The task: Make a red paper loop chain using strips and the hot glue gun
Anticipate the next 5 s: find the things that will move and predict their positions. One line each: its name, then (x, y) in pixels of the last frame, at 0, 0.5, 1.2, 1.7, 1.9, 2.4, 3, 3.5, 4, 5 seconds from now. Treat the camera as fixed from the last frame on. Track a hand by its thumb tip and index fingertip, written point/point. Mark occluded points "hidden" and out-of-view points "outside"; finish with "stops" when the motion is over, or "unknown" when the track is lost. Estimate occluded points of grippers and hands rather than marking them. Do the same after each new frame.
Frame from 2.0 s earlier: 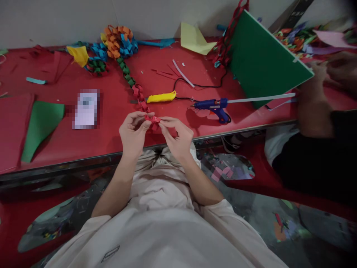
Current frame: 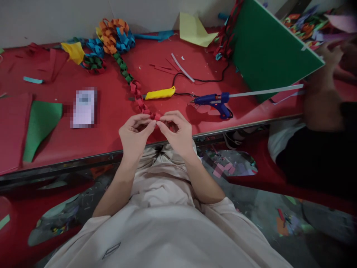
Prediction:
multicolored paper loop chain: (133, 86) (133, 86) (128, 87) (125, 88) (125, 88) (122, 89) (119, 88) (126, 85) (128, 84) (130, 78)
left hand: (156, 121)/(149, 116) (159, 123)/(155, 121) (162, 126)/(158, 114) (154, 122)/(156, 114) (154, 122)/(152, 112) (155, 125)/(151, 113) (146, 119)/(151, 110) (144, 110)/(154, 102) (149, 114)/(156, 101) (127, 83)/(130, 75)
right hand: (159, 122)/(159, 122) (161, 120)/(160, 122) (169, 117)/(175, 123) (177, 110)/(178, 117) (210, 132)/(208, 143) (166, 124)/(164, 120) (149, 124)/(159, 128) (162, 113)/(165, 119) (167, 109)/(169, 118) (200, 89)/(187, 105)

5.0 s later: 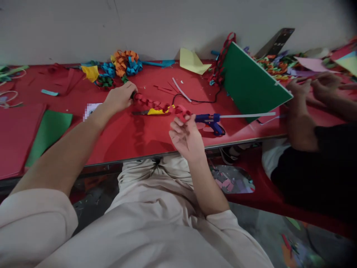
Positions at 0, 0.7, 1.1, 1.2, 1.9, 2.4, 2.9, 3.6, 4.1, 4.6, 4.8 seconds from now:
multicolored paper loop chain: (138, 98) (138, 101) (139, 102) (139, 101) (136, 102) (136, 100) (140, 100) (129, 101) (135, 91) stops
left hand: (134, 100)/(137, 94) (134, 104)/(139, 99) (134, 107)/(141, 95) (138, 108)/(141, 97) (136, 105)/(136, 97) (132, 98)/(135, 95) (134, 97)/(136, 90) (127, 96)/(132, 93) (149, 112)/(154, 111) (149, 131)/(155, 130) (142, 134)/(150, 135)
right hand: (194, 112)/(184, 123) (188, 102)/(183, 112) (187, 104)/(185, 113) (186, 105)/(187, 116) (203, 108)/(208, 110) (186, 108)/(193, 122) (179, 89)/(179, 104) (158, 131)/(165, 135) (153, 134)/(157, 131) (168, 89)/(168, 85) (171, 92)/(171, 87)

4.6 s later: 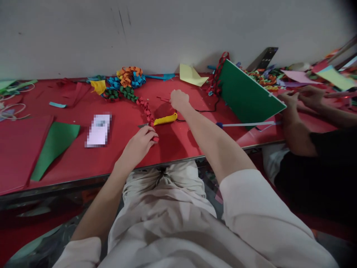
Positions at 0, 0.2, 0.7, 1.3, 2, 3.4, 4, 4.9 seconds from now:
red paper strip: (165, 99) (165, 99) (168, 100) (156, 138) (170, 152) (171, 165) (171, 167) (166, 144)
left hand: (155, 140)/(161, 139) (149, 143)/(156, 144) (149, 129)/(152, 127) (149, 135)/(150, 133) (171, 169)/(175, 168) (166, 164)/(172, 171) (174, 175)/(174, 166) (154, 145)/(150, 137)
right hand: (170, 100)/(170, 97) (173, 103)/(173, 98) (169, 98)/(170, 93) (162, 140)/(160, 140) (170, 137)/(168, 129) (172, 161)/(169, 154) (174, 169)/(172, 164) (170, 145)/(170, 140)

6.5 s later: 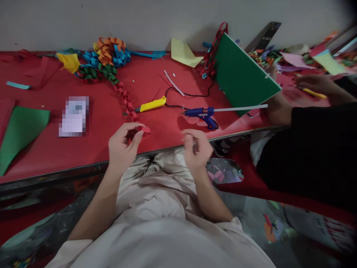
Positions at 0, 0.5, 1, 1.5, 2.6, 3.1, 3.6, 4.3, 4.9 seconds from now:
multicolored paper loop chain: (119, 87) (120, 88) (114, 94) (114, 95) (115, 96) (115, 96) (114, 95) (119, 90) (108, 94)
red paper strip: (146, 130) (141, 131) (135, 133) (134, 134) (133, 134) (134, 134) (138, 133) (140, 134) (132, 135)
blue hot glue gun: (203, 114) (199, 113) (180, 135) (179, 134) (180, 135) (180, 135) (189, 125) (197, 116) (197, 116)
left hand: (142, 132)/(142, 125) (138, 130)/(134, 122) (138, 135)/(131, 123) (138, 136)/(132, 124) (137, 137)/(131, 125) (137, 137)/(132, 125) (138, 137)/(131, 124) (135, 136)/(130, 126) (130, 140)/(126, 129)
right hand: (189, 136)/(185, 132) (193, 120)/(194, 119) (171, 144)/(177, 140) stops

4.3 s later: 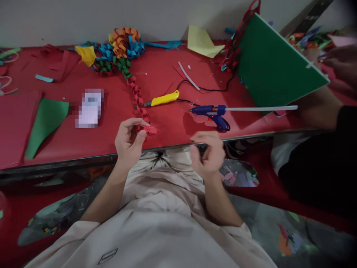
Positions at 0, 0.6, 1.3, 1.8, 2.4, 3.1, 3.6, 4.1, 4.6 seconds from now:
multicolored paper loop chain: (133, 82) (121, 87) (125, 87) (128, 89) (131, 91) (130, 91) (133, 87) (132, 82) (130, 80)
red paper strip: (151, 130) (144, 131) (147, 130) (144, 133) (147, 132) (147, 133) (154, 129) (152, 125) (157, 128)
left hand: (146, 131)/(142, 121) (141, 135)/(137, 123) (142, 135)/(139, 128) (139, 131)/(136, 128) (144, 135)/(146, 132) (148, 140)/(144, 130) (152, 136)/(146, 131) (153, 133)/(143, 126) (161, 134)/(158, 122)
right hand: (192, 146)/(197, 144) (151, 138)/(148, 137) (153, 137)/(150, 135) (152, 138)/(148, 138) (152, 139)/(148, 138) (155, 144)/(149, 142) (154, 135)/(155, 136) (156, 131)/(157, 131) (156, 131)/(158, 133)

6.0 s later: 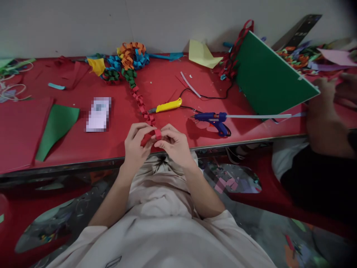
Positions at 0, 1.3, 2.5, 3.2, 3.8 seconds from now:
red paper strip: (158, 134) (134, 126) (159, 134) (159, 134) hidden
red paper strip: (173, 94) (165, 95) (150, 124) (165, 140) (167, 133)
left hand: (156, 136)/(157, 129) (137, 132)/(132, 129) (135, 122)/(139, 122) (163, 157)/(173, 156) (159, 138)/(166, 136)
right hand: (153, 141)/(157, 141) (169, 93)/(166, 93) (158, 123)/(161, 122) (158, 118)/(166, 122) (174, 125)/(175, 121)

